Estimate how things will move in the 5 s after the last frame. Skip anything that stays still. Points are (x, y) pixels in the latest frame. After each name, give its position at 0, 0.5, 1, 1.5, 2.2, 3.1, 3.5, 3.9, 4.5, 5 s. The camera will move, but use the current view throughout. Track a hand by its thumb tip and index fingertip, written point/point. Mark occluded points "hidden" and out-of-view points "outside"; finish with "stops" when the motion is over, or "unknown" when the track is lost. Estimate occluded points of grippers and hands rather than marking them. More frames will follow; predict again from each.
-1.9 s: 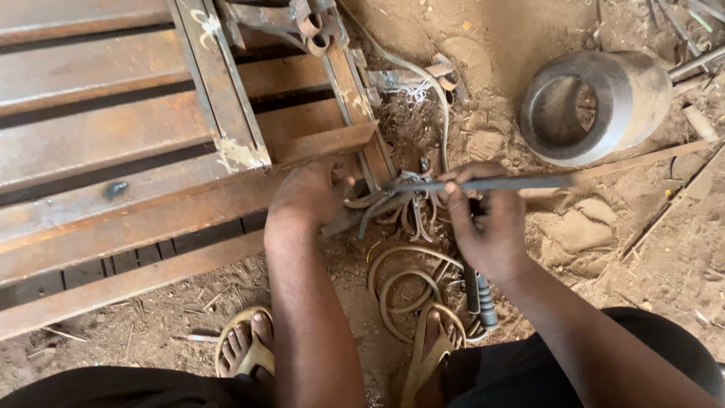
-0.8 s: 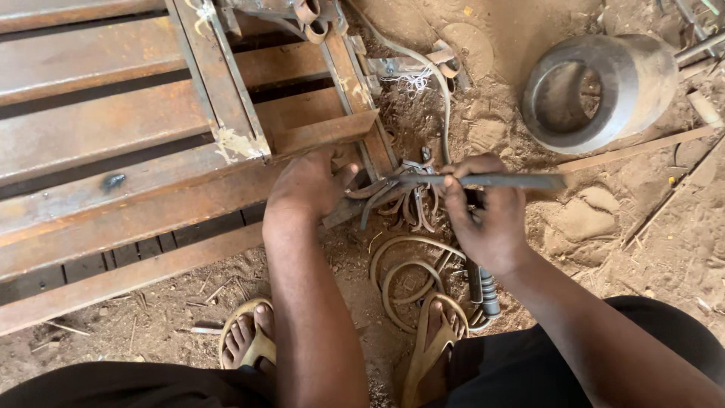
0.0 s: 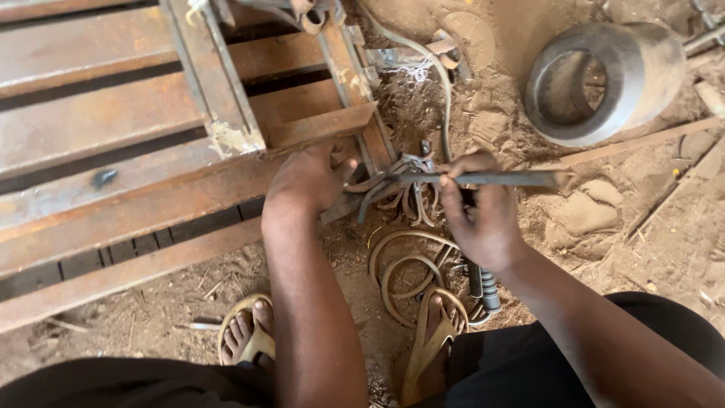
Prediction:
flat grey metal bar: (481, 178) (493, 176) (485, 176) (496, 179) (494, 175) (503, 172) (480, 182) (494, 177) (476, 172) (485, 166)
left hand: (357, 164)/(338, 147) (360, 166)/(348, 151) (361, 166)/(348, 148) (359, 167)/(342, 152) (360, 174)/(350, 160) (361, 174)/(350, 161) (360, 172)/(350, 156) stops
right hand: (439, 175)/(447, 170) (448, 173)/(455, 168) (451, 177)/(458, 173) (450, 176)/(462, 170) (445, 172)/(452, 169) (450, 171)/(464, 166) (436, 182)/(445, 177) (443, 176)/(455, 171) (440, 175)/(452, 169) (444, 170)/(455, 164)

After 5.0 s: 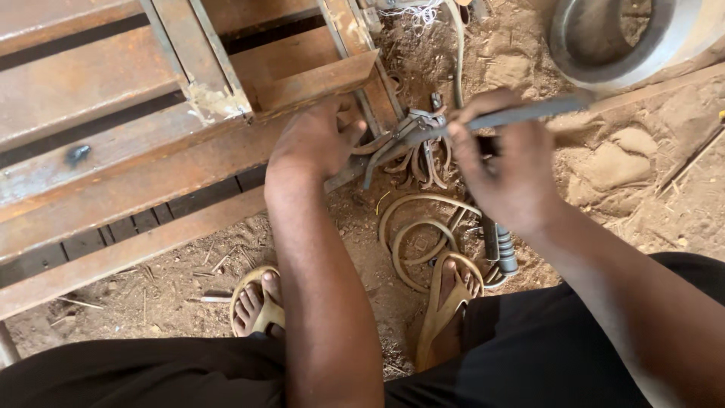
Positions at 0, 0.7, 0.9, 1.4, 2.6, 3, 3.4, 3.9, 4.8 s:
flat grey metal bar: (498, 118) (536, 122) (508, 122) (494, 118) (576, 71) (413, 125) (422, 81) (420, 103) (417, 101)
left hand: (363, 128)/(348, 111) (363, 128)/(349, 108) (365, 126)/(352, 106) (378, 154)/(354, 98) (375, 165)/(340, 95) (378, 159)/(337, 95) (382, 146)/(338, 97) (385, 151)/(338, 92) (383, 147)/(335, 91)
right hand: (450, 124)/(462, 117) (463, 123)/(475, 118) (454, 126)/(469, 119) (457, 122)/(469, 127) (547, 133)/(555, 109) (428, 161)/(428, 165) (442, 153)/(444, 146) (446, 152)/(452, 143) (439, 153)/(441, 152)

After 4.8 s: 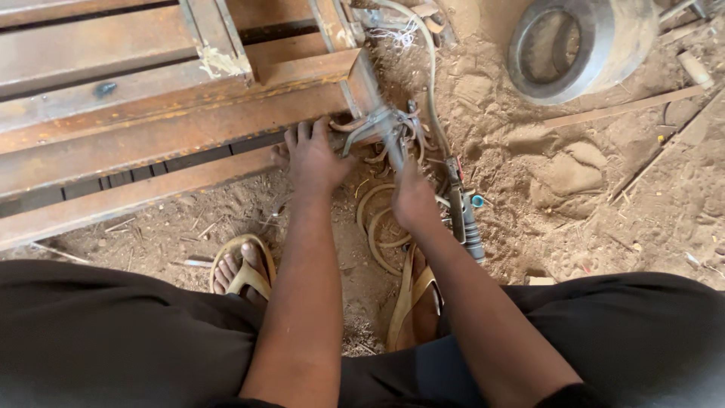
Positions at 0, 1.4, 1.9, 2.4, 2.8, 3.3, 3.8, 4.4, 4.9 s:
flat grey metal bar: (386, 130) (382, 133) (391, 137) (386, 129) (388, 126) (391, 129) (389, 127) (388, 114) (418, 114)
right hand: (405, 172)/(407, 173) (401, 166)/(403, 175) (400, 169)/(401, 181) (400, 168)/(403, 176) (397, 162)/(402, 178) (399, 161)/(401, 178) (404, 165)/(403, 179) (401, 156)/(397, 165) (419, 152)/(412, 172)

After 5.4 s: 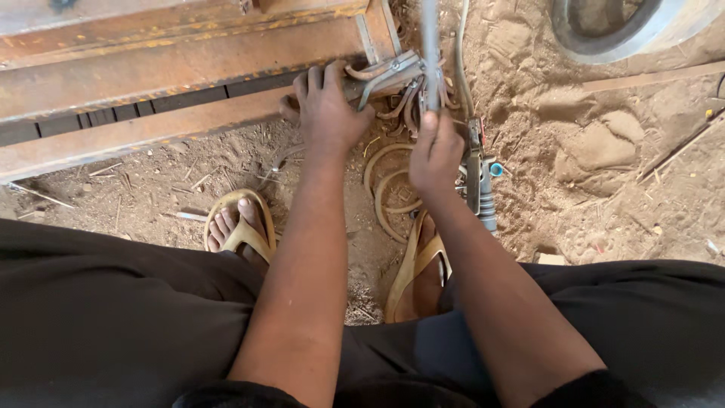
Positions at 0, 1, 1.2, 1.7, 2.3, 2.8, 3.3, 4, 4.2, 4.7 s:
flat grey metal bar: (432, 70) (436, 71) (403, 82) (403, 78) (396, 88) (418, 88) (408, 87) (449, 67) (439, 67) (452, 62)
left hand: (370, 116)/(338, 65) (372, 115)/(339, 62) (370, 114)/(335, 63) (367, 107)/(334, 57) (366, 112)/(330, 64) (363, 107)/(331, 59) (364, 110)/(332, 55) (362, 107)/(330, 53) stops
right hand: (428, 116)/(418, 122) (436, 113)/(427, 124) (420, 119)/(414, 140) (415, 120)/(412, 144) (405, 121)/(408, 144) (423, 125)/(416, 150) (413, 126)/(409, 154) (440, 113)/(427, 132) (430, 109)/(418, 131) (435, 112)/(423, 135)

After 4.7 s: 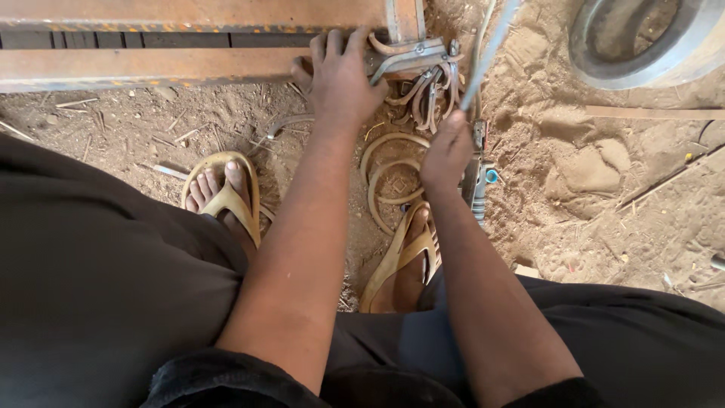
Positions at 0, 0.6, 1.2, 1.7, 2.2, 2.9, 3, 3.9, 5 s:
flat grey metal bar: (480, 70) (430, 84) (414, 83) (421, 81) (423, 79) (423, 70) (423, 68) (458, 68) (467, 53)
left hand: (382, 92)/(362, 28) (382, 92)/(361, 26) (381, 92)/(360, 24) (381, 93)/(359, 26) (381, 94)/(361, 26) (376, 91)/(351, 27) (375, 92)/(350, 29) (373, 95)/(360, 19) (371, 90)/(352, 2)
right hand: (454, 116)/(435, 137) (433, 119)/(418, 147) (420, 123)/(413, 161) (424, 124)/(418, 160) (426, 121)/(418, 160) (427, 116)/(429, 154) (426, 116)/(430, 153) (455, 118)/(437, 145) (462, 116)/(444, 144)

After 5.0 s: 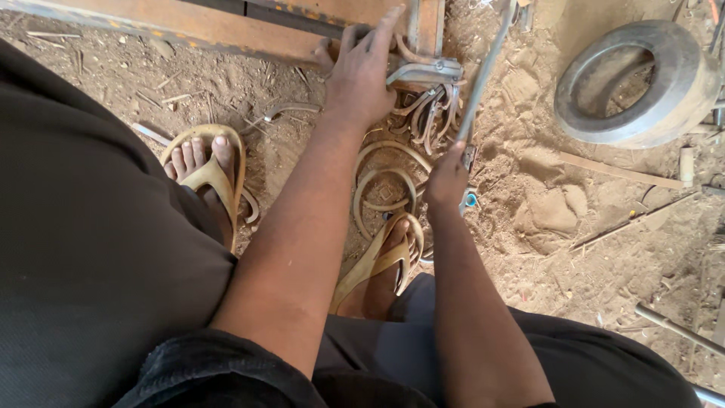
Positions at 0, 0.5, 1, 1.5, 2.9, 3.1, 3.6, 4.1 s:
flat grey metal bar: (478, 91) (454, 89) (452, 83) (449, 80) (379, 89) (378, 93) (371, 128) (359, 135)
left hand: (386, 98)/(394, 10) (390, 100)/(399, 24) (387, 103)/(401, 24) (383, 98)/(399, 25) (389, 39)/(377, 16) (394, 57)/(385, 43) (398, 67)/(394, 56) (388, 68)/(384, 58)
right hand: (459, 146)/(436, 168) (447, 131)/(429, 162) (452, 126)/(436, 156) (450, 124)/(435, 142) (376, 141)/(368, 149) (365, 143)/(356, 149) (355, 157)/(349, 174) (344, 165)/(345, 179)

